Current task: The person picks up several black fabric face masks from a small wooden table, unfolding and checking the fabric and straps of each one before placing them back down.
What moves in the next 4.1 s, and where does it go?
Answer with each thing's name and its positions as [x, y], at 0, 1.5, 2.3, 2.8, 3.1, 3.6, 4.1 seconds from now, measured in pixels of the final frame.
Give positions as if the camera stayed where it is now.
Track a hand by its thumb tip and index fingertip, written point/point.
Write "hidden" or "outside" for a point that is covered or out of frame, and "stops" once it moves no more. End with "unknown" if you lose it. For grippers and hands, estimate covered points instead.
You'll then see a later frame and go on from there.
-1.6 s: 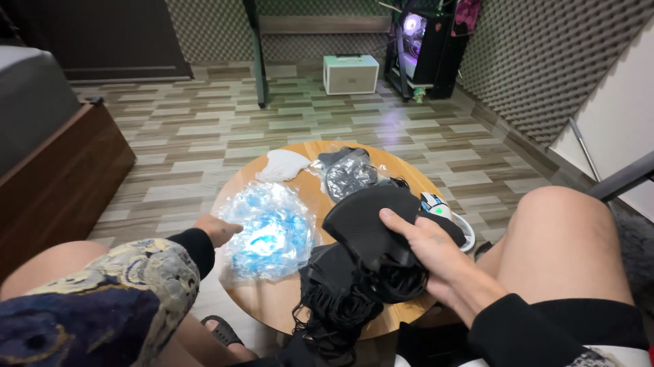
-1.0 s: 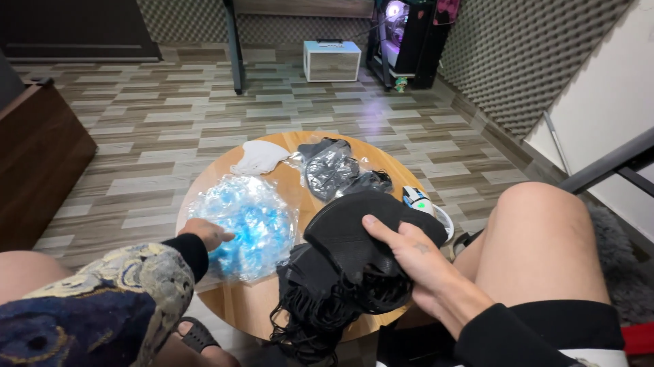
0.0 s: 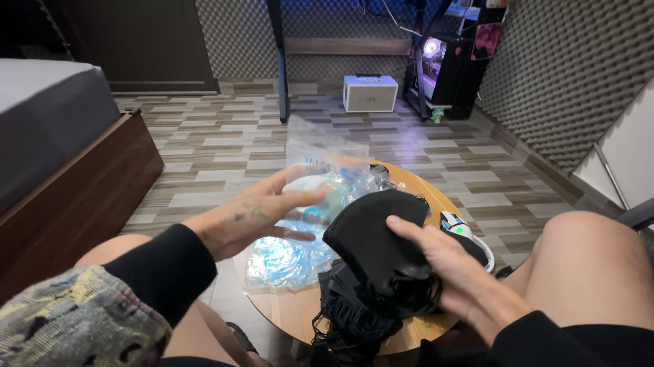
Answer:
stack of black face masks: [380, 245] [370, 217] [353, 245] [338, 272] [369, 226] [363, 224] [333, 202]
clear plastic bag: [325, 173] [344, 254] [343, 260] [343, 274] [369, 226] [365, 224] [333, 199]
left hand: [326, 195]/[331, 177] [347, 229]/[344, 208] [344, 234]/[347, 211] [350, 230]/[345, 174] [330, 204]/[313, 191] [355, 214]/[353, 212] [330, 196]/[324, 194]
right hand: [388, 220]/[377, 240] [345, 212]/[346, 209] [364, 233]/[351, 232] [339, 261]/[353, 264] [375, 221]/[381, 225] [377, 212]/[387, 204] [404, 211]/[390, 219]

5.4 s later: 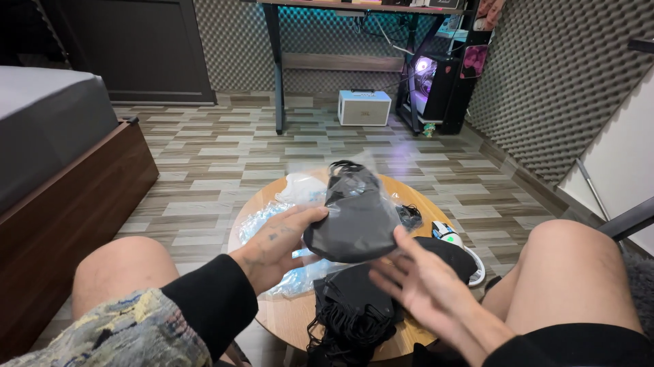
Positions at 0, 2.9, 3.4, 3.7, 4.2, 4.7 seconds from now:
left hand: [325, 211]/[331, 214] [316, 196]/[311, 211] [321, 194]/[318, 211] [307, 172]/[291, 209] [294, 198]/[272, 222] [316, 211]/[303, 237]
right hand: [396, 231]/[382, 235] outside unknown

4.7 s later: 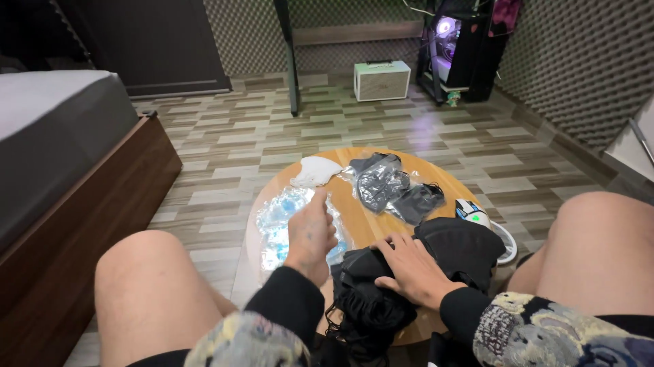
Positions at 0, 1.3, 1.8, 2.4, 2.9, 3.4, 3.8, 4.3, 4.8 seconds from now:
small bunch of black face masks: hidden [358, 241] [355, 251] [339, 227] [333, 218] [363, 243] [376, 242] [372, 244] [359, 236]
black fabric face mask: hidden [393, 271] [393, 271] [390, 258] [369, 249] hidden hidden hidden hidden
left hand: [325, 192]/[312, 219] [349, 217]/[355, 226] [344, 239]/[353, 243] [328, 212]/[330, 216] [343, 211]/[340, 214] [359, 212]/[363, 216] [349, 200]/[348, 194] [344, 203]/[353, 203] [355, 226]/[356, 237]
right hand: [377, 279]/[375, 250] [402, 235]/[400, 224] [397, 274]/[394, 243] [412, 237]/[413, 232] [391, 222]/[391, 222] [380, 225]/[386, 220] [394, 219]/[384, 226] [382, 218]/[372, 233] [381, 208]/[373, 219]

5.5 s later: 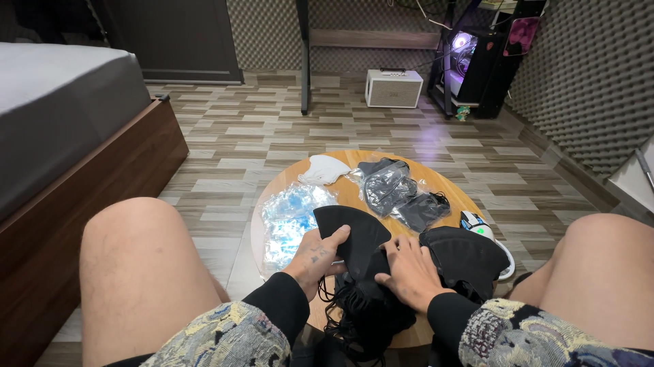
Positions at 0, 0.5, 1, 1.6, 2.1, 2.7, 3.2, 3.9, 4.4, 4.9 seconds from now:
small bunch of black face masks: [354, 232] [350, 228] [333, 213] [368, 237] [370, 237] [373, 239] [375, 245] [373, 239] [339, 222] [339, 223]
black fabric face mask: [380, 273] [387, 266] [387, 244] hidden hidden hidden hidden hidden hidden hidden
left hand: [347, 226]/[356, 232] [350, 215]/[344, 225] [352, 206]/[345, 220] [352, 206]/[375, 232] [348, 192]/[355, 204] [339, 190]/[355, 195] [347, 198]/[359, 202] [378, 233]/[380, 243] [339, 216]/[333, 228] [344, 215]/[334, 227]
right hand: [377, 278]/[387, 250] [388, 247]/[393, 245] [387, 216]/[383, 218] [372, 210]/[380, 212] [381, 206]/[377, 218] [382, 211]/[374, 229] [382, 218]/[378, 233] [377, 209]/[378, 224] [381, 268]/[386, 249] [386, 266]/[394, 249]

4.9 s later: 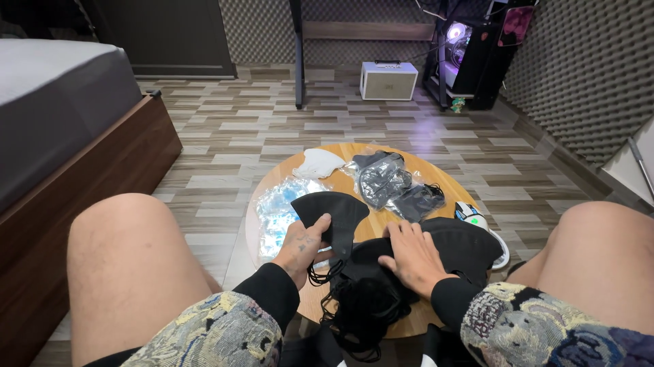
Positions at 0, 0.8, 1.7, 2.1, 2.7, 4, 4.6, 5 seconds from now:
small bunch of black face masks: [333, 216] [322, 207] [323, 208] [356, 222] [362, 227] [368, 225] [341, 211] [340, 213]
black fabric face mask: [370, 261] [381, 210] [369, 201] hidden hidden hidden hidden hidden
left hand: [337, 208]/[328, 220] [346, 207]/[343, 218] [360, 208]/[359, 220] [342, 193]/[362, 209] [351, 192]/[358, 210] [340, 184]/[352, 189] [330, 204]/[331, 216] [331, 205]/[328, 215]
right hand: [381, 259]/[389, 242] [396, 188]/[395, 190] [384, 174]/[381, 171] [362, 197]/[369, 199] [368, 198]/[364, 205] [377, 198]/[369, 205] [387, 251]/[391, 233] [386, 261]/[393, 241]

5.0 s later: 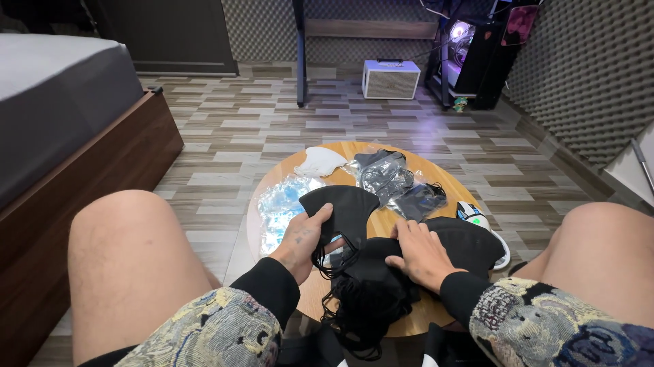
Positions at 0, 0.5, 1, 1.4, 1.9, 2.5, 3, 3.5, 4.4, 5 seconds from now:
small bunch of black face masks: [343, 210] [344, 207] [325, 196] [355, 217] [362, 216] [367, 216] [364, 211] [348, 203] [345, 204] [342, 205]
black fabric face mask: [376, 261] [385, 245] [382, 209] hidden hidden hidden hidden hidden hidden hidden
left hand: [334, 202]/[331, 212] [333, 199]/[331, 209] [341, 191]/[343, 207] [353, 188]/[360, 208] [351, 191]/[360, 212] [332, 179]/[342, 181] [357, 183]/[363, 204] [341, 194]/[338, 207] [336, 192]/[333, 205] [334, 193]/[332, 207]
right hand: [388, 259]/[395, 239] [397, 225]/[395, 225] [400, 190]/[390, 194] [369, 198]/[374, 193] [375, 188]/[377, 184] [383, 194]/[368, 198] [375, 182]/[365, 189] [390, 225]/[390, 219] [389, 249]/[393, 239] [394, 241]/[396, 236]

